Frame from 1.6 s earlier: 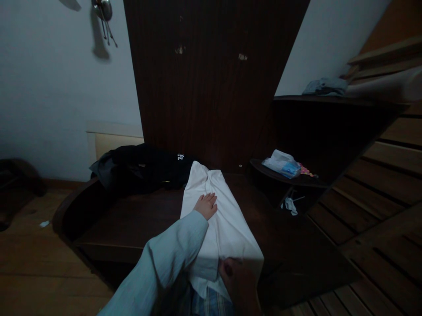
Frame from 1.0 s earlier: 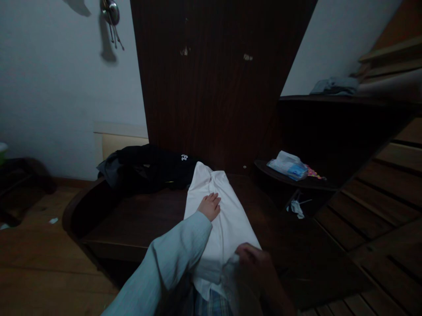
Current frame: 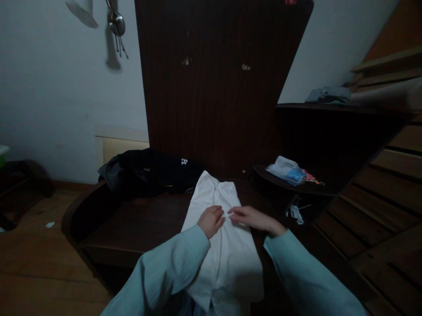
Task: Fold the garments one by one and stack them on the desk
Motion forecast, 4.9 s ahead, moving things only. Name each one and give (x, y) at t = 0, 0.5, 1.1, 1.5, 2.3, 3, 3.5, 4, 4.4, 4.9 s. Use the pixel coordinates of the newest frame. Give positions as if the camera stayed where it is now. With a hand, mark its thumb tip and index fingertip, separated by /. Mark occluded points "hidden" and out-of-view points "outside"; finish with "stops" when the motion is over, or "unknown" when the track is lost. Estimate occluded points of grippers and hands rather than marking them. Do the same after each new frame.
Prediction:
left hand: (223, 219)/(223, 214) (213, 215)/(210, 213) (212, 212)/(214, 212) (217, 216)/(217, 209) (225, 224)/(217, 207) (225, 226)/(223, 209) (225, 225)/(224, 211) (226, 216)/(226, 204) (227, 211)/(226, 201) (227, 211)/(226, 201)
right hand: (230, 219)/(227, 218) (215, 190)/(212, 190) (216, 189)/(212, 186) (213, 192)/(213, 184) (207, 191)/(206, 182) (222, 208)/(221, 199) (228, 222)/(228, 211) (230, 214)/(231, 204) (230, 210)/(230, 201) (230, 210)/(230, 201)

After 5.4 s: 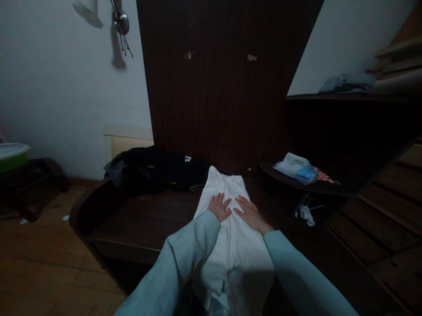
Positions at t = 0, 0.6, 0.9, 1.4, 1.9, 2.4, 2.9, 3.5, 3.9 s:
left hand: (231, 210)/(230, 200) (230, 215)/(231, 205) (214, 237)/(215, 222) (208, 238)/(210, 226) (230, 243)/(227, 245) (228, 248)/(230, 232) (223, 236)/(229, 234) (234, 247)/(232, 228) (234, 247)/(232, 228)
right hand: (235, 209)/(235, 200) (234, 209)/(235, 200) (234, 208)/(235, 200) (234, 208)/(235, 199) (235, 208)/(236, 199) (234, 208)/(235, 199) (235, 208)/(235, 199) (234, 207)/(235, 199) (231, 194)/(234, 198)

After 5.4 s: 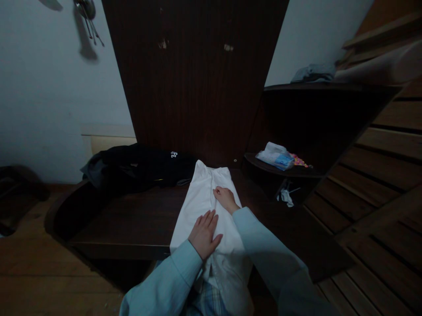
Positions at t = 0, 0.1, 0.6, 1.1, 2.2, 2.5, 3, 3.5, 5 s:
white shirt: (216, 223) (216, 223) (216, 222) (217, 222) (210, 216) (209, 216) (209, 216) (212, 218) (218, 222)
right hand: (214, 191)/(215, 196) (214, 191)/(215, 196) (214, 192)/(213, 188) (214, 193)/(212, 193) (207, 182)/(210, 176) (206, 183)/(210, 176) (205, 180)/(208, 175) (221, 230)/(219, 215) (246, 249)/(247, 248)

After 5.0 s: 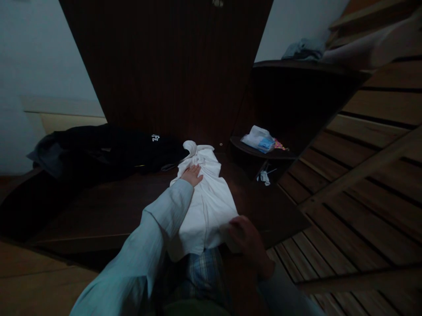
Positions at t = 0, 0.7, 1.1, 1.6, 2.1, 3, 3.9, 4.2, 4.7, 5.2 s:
white shirt: (204, 204) (207, 203) (205, 202) (199, 203) (202, 202) (196, 203) (198, 219) (202, 187) (200, 187) (207, 204)
left hand: (202, 176)/(200, 168) (200, 172)/(198, 165) (199, 171)/(200, 167) (199, 186)/(199, 177) (200, 191)/(201, 182) (140, 255)/(142, 255) (158, 265)/(165, 263) (172, 168)/(178, 173) (169, 198)/(165, 192) (170, 222)/(168, 203)
right hand: (230, 226)/(231, 225) (257, 246)/(254, 243) (248, 238)/(243, 236) (225, 204)/(224, 193) (222, 182)/(221, 176) (240, 252)/(237, 246) (245, 266)/(233, 245) (235, 176)/(229, 181) (226, 197)/(231, 193) (243, 220)/(239, 207)

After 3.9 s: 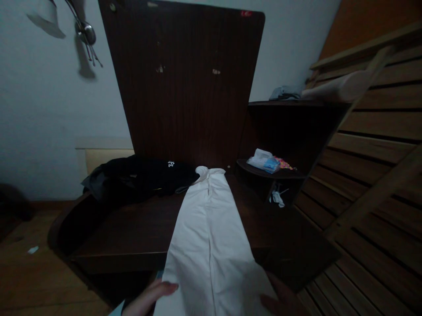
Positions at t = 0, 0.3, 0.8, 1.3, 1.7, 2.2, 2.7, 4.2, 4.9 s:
white shirt: (211, 237) (213, 207) (212, 208) (219, 225) stops
left hand: (176, 282)/(182, 283) (186, 190)/(191, 194) (184, 218)/(180, 213) (185, 241)/(183, 223) (196, 206)/(196, 202) (199, 204)/(197, 201) (212, 210)/(208, 208) (203, 210)/(199, 212) (207, 215)/(206, 214)
right hand: (262, 293)/(248, 270) (244, 197)/(239, 201) (238, 218)/(242, 214) (256, 243)/(252, 229) (235, 211)/(233, 206) (230, 209)/(231, 206) (224, 211)/(227, 210) (233, 210)/(239, 213) (224, 215)/(225, 214)

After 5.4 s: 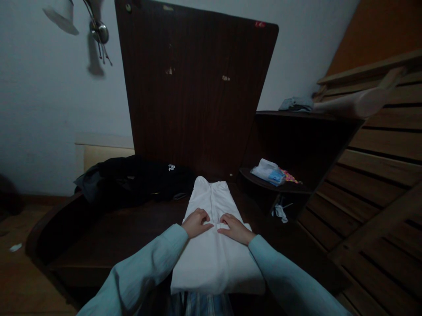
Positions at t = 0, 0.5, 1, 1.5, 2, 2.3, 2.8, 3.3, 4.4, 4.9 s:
white shirt: (216, 238) (215, 236) (215, 238) (216, 237) (216, 237) (217, 236) (216, 236) (217, 235) (223, 255) (219, 223)
left hand: (212, 226)/(209, 223) (213, 227)/(213, 224) (212, 220)/(213, 222) (217, 226)/(217, 218) (210, 225)/(207, 220) (200, 222)/(197, 224) (176, 242)/(174, 250) (176, 293)/(178, 285) (177, 276)/(181, 260) (193, 191)/(195, 196)
right hand: (219, 231)/(220, 226) (220, 228)/(221, 226) (219, 222)/(220, 222) (217, 224)/(217, 223) (224, 220)/(227, 224) (234, 222)/(239, 227) (263, 243)/(263, 240) (260, 289)/(256, 282) unknown

